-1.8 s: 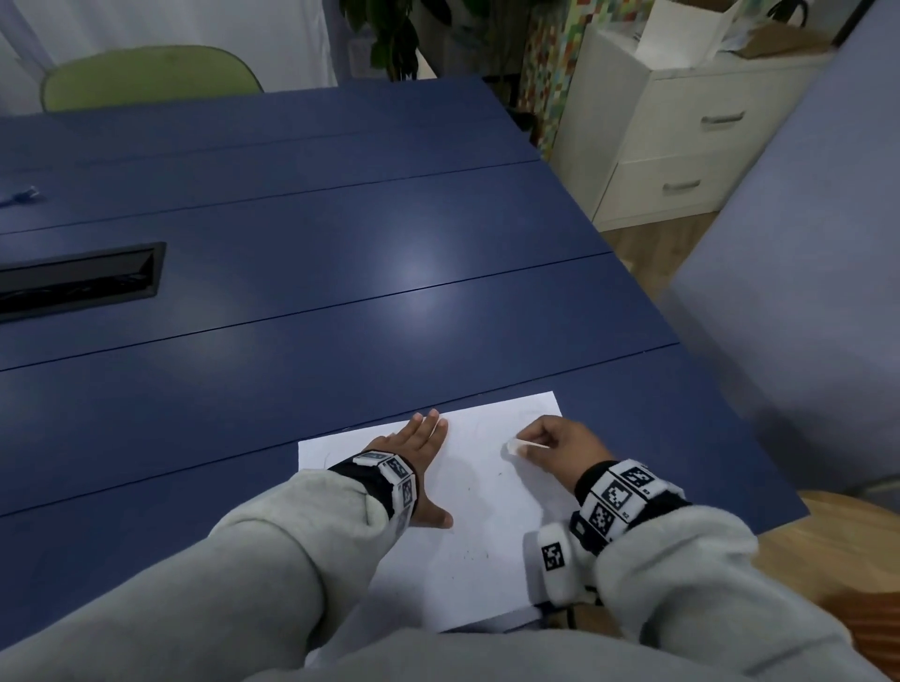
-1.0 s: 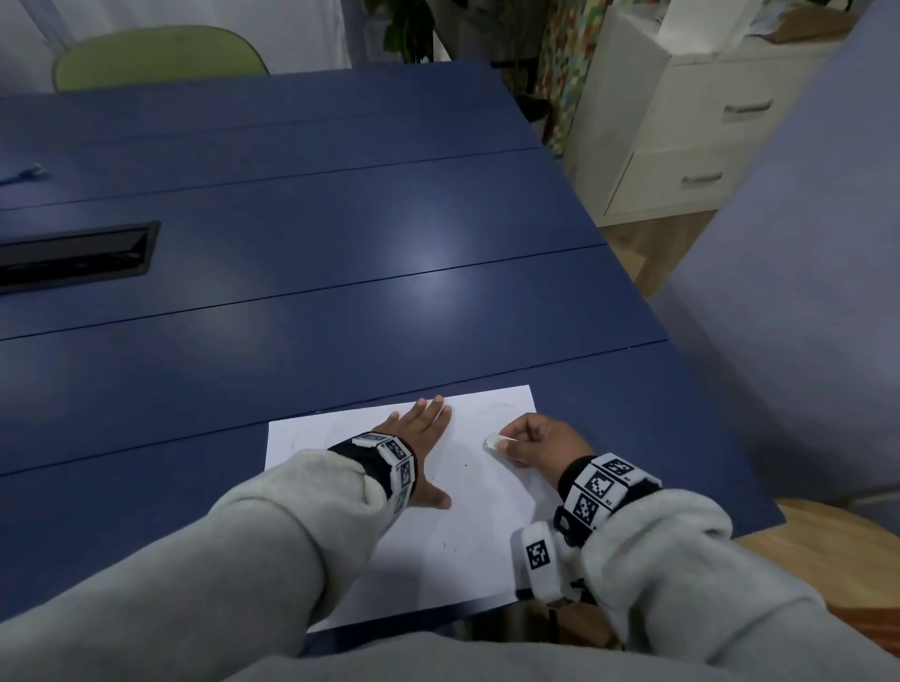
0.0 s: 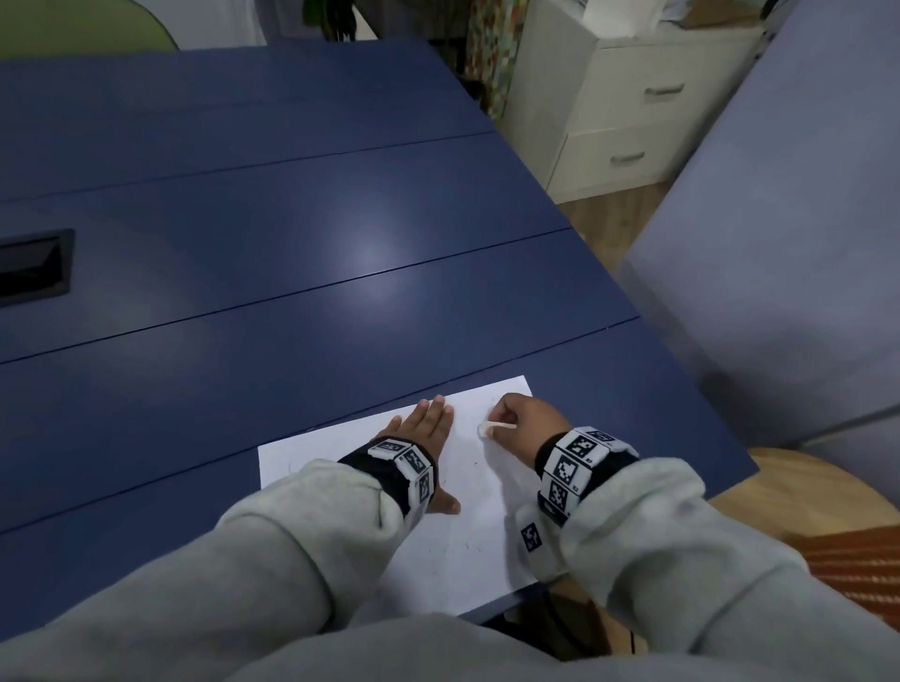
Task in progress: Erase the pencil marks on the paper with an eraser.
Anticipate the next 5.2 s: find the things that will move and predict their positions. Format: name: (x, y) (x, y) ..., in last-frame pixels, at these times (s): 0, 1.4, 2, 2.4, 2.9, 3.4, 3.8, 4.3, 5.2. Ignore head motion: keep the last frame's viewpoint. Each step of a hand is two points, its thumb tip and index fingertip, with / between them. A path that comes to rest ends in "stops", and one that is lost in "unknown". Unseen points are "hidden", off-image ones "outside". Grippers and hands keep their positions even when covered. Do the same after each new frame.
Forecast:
small white eraser: (491, 429) (469, 444) (496, 425) (484, 437) (485, 466) (496, 444) (502, 438) (491, 469) (503, 453)
right hand: (485, 424)/(493, 425) (459, 444)/(466, 444) (488, 424)/(495, 425) (473, 437)/(481, 439) (475, 466)/(484, 470) (490, 445)/(493, 447) (495, 440)/(499, 443) (483, 467)/(488, 473) (493, 454)/(498, 456)

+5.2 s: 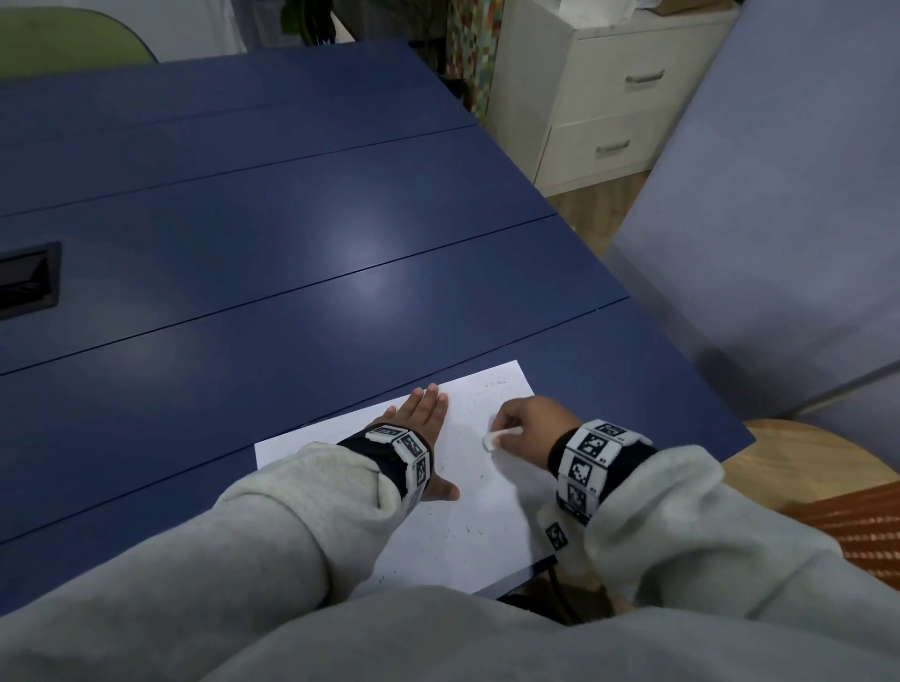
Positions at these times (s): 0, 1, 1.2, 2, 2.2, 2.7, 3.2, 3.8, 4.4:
small white eraser: (498, 437) (496, 436) (492, 455) (508, 444) (511, 447) (509, 440) (516, 415) (520, 411) (490, 444)
right hand: (488, 439)/(493, 441) (487, 441)/(495, 439) (487, 456)/(493, 460) (501, 446)/(509, 447) (501, 447)/(511, 450) (502, 442)/(510, 443) (507, 416)/(516, 418) (511, 413)/(521, 414) (479, 446)/(488, 448)

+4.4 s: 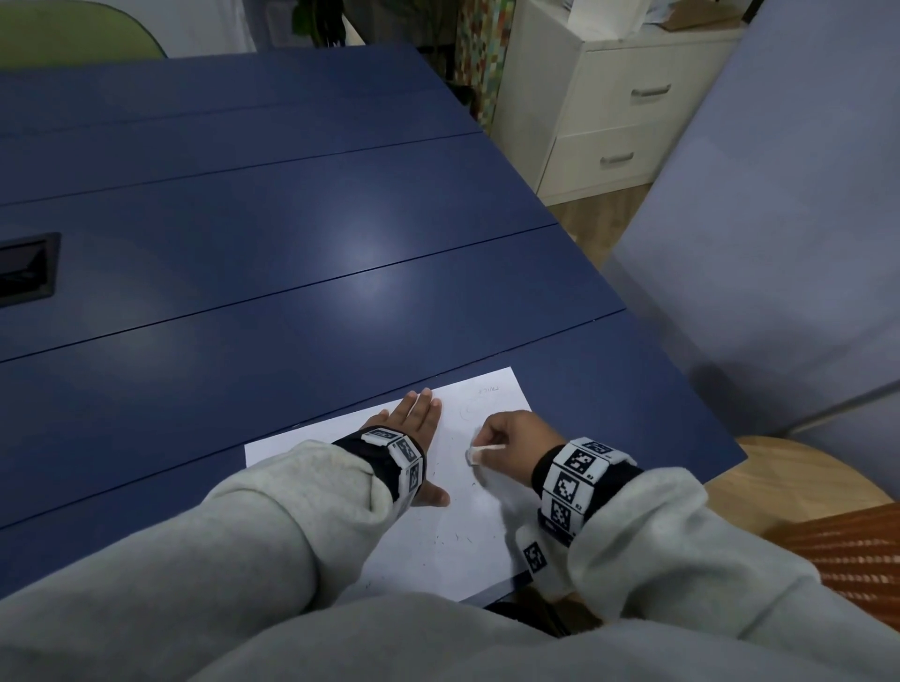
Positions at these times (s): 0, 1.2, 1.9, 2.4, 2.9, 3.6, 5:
small white eraser: (481, 451) (478, 470) (555, 429) (506, 425) (490, 417) (503, 430) (517, 428)
left hand: (449, 495)/(434, 396) (448, 494)/(434, 396) (447, 486)/(439, 389) (454, 487)/(455, 387) (453, 487)/(456, 387) (454, 487)/(457, 387) (488, 480)/(495, 386)
right hand: (470, 453)/(479, 456) (467, 475)/(478, 476) (543, 428)/(552, 430) (511, 426)/(501, 422) (480, 421)/(484, 421) (498, 435)/(494, 434) (512, 427)/(508, 429)

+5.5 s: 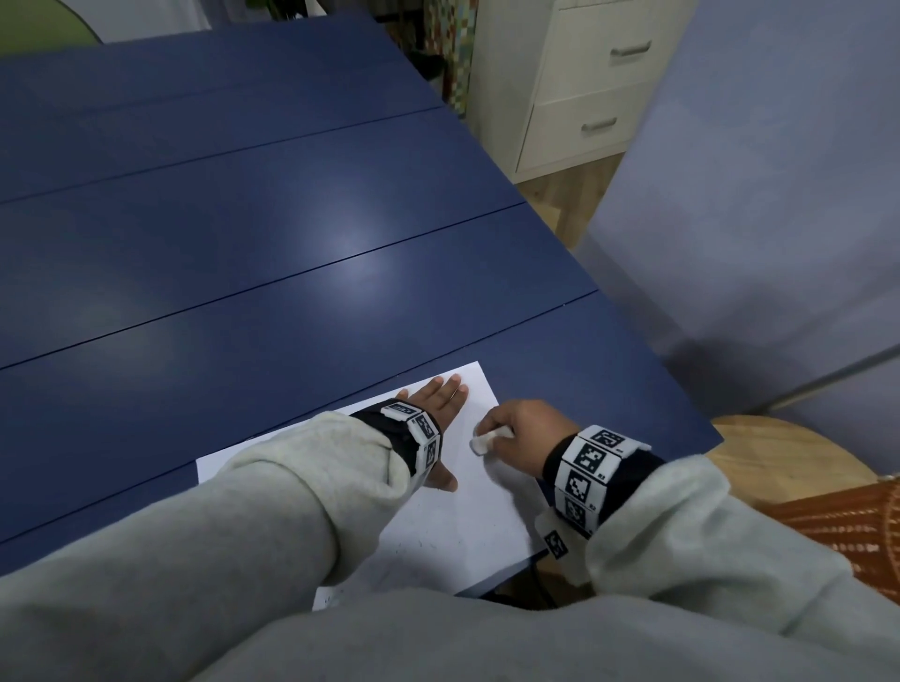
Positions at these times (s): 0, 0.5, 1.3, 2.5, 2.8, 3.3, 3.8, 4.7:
small white eraser: (488, 440) (488, 428) (498, 420) (505, 409) (502, 438) (502, 440) (518, 412) (495, 422)
left hand: (454, 482)/(461, 383) (454, 482)/(461, 383) (455, 482)/(460, 382) (456, 483)/(461, 383) (458, 484)/(460, 383) (458, 483)/(461, 382) (449, 475)/(441, 375) (445, 478)/(431, 378)
right hand: (479, 442)/(474, 443) (487, 429)/(477, 428) (487, 422)/(485, 422) (501, 411)/(491, 410) (495, 436)/(488, 434) (494, 442)/(489, 440) (510, 414)/(513, 402) (492, 424)/(490, 424)

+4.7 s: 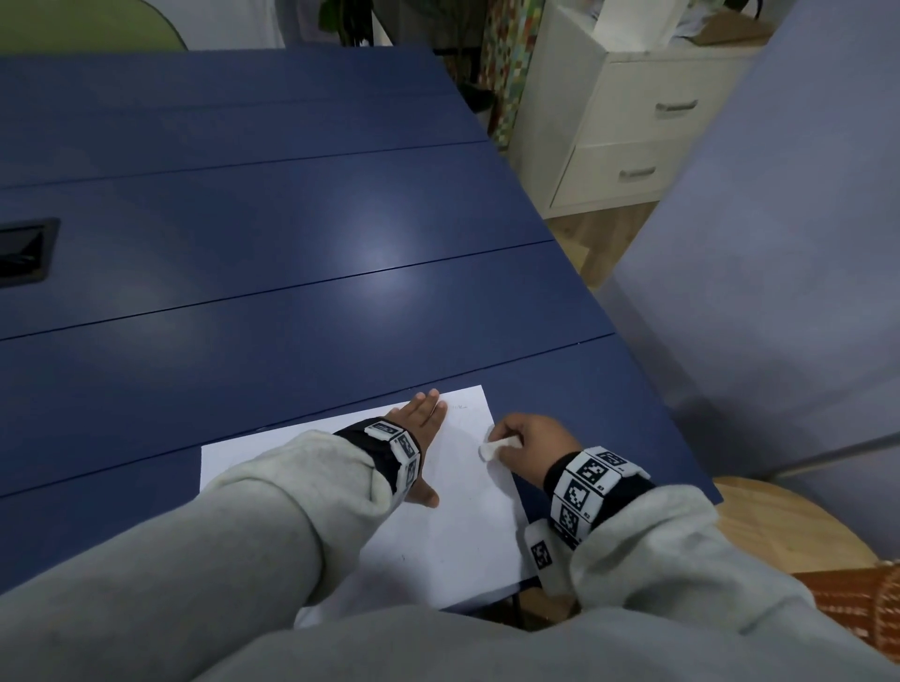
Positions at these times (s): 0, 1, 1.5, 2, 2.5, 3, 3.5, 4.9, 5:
small white eraser: (496, 447) (503, 425) (474, 413) (462, 433) (474, 409) (466, 438) (486, 411) stops
left hand: (440, 495)/(441, 395) (430, 452)/(422, 372) (427, 499)/(424, 399) stops
right hand: (493, 449)/(491, 448) (498, 435)/(495, 422) (472, 410)/(482, 411) (456, 429)/(463, 433) (468, 404)/(473, 412) (461, 436)/(470, 437) (476, 408)/(488, 416) stops

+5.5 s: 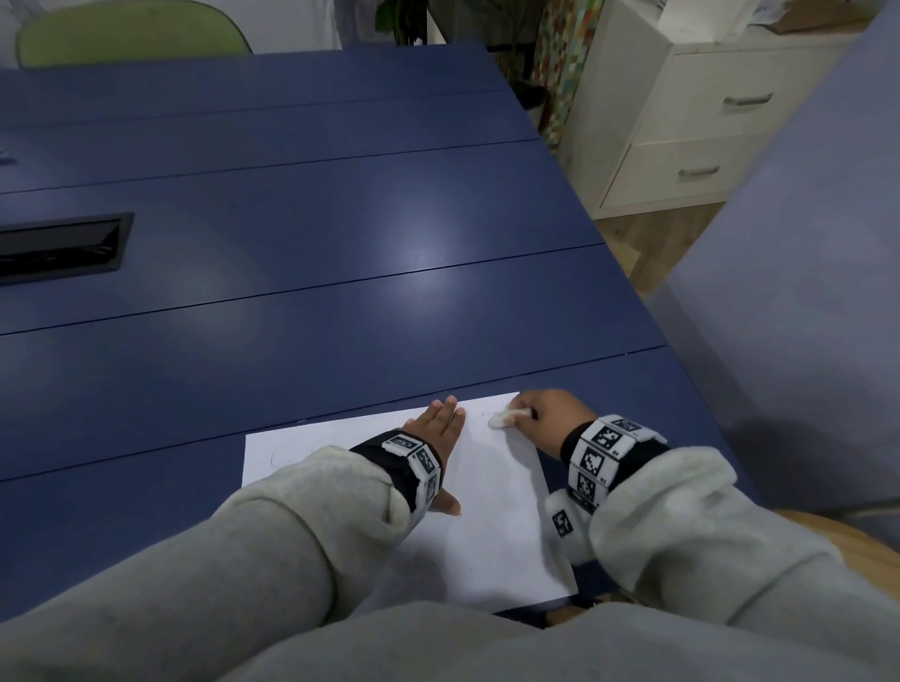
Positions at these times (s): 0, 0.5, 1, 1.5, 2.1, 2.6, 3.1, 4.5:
small white eraser: (505, 418) (499, 423) (494, 418) (500, 410) (491, 409) (493, 408) (484, 422) (492, 424)
right hand: (494, 413)/(506, 418) (489, 420)/(501, 422) (485, 415)/(498, 417) (494, 407)/(502, 413) (484, 407)/(491, 413) (482, 405)/(493, 405) (476, 418)/(487, 418) (482, 423)/(498, 429)

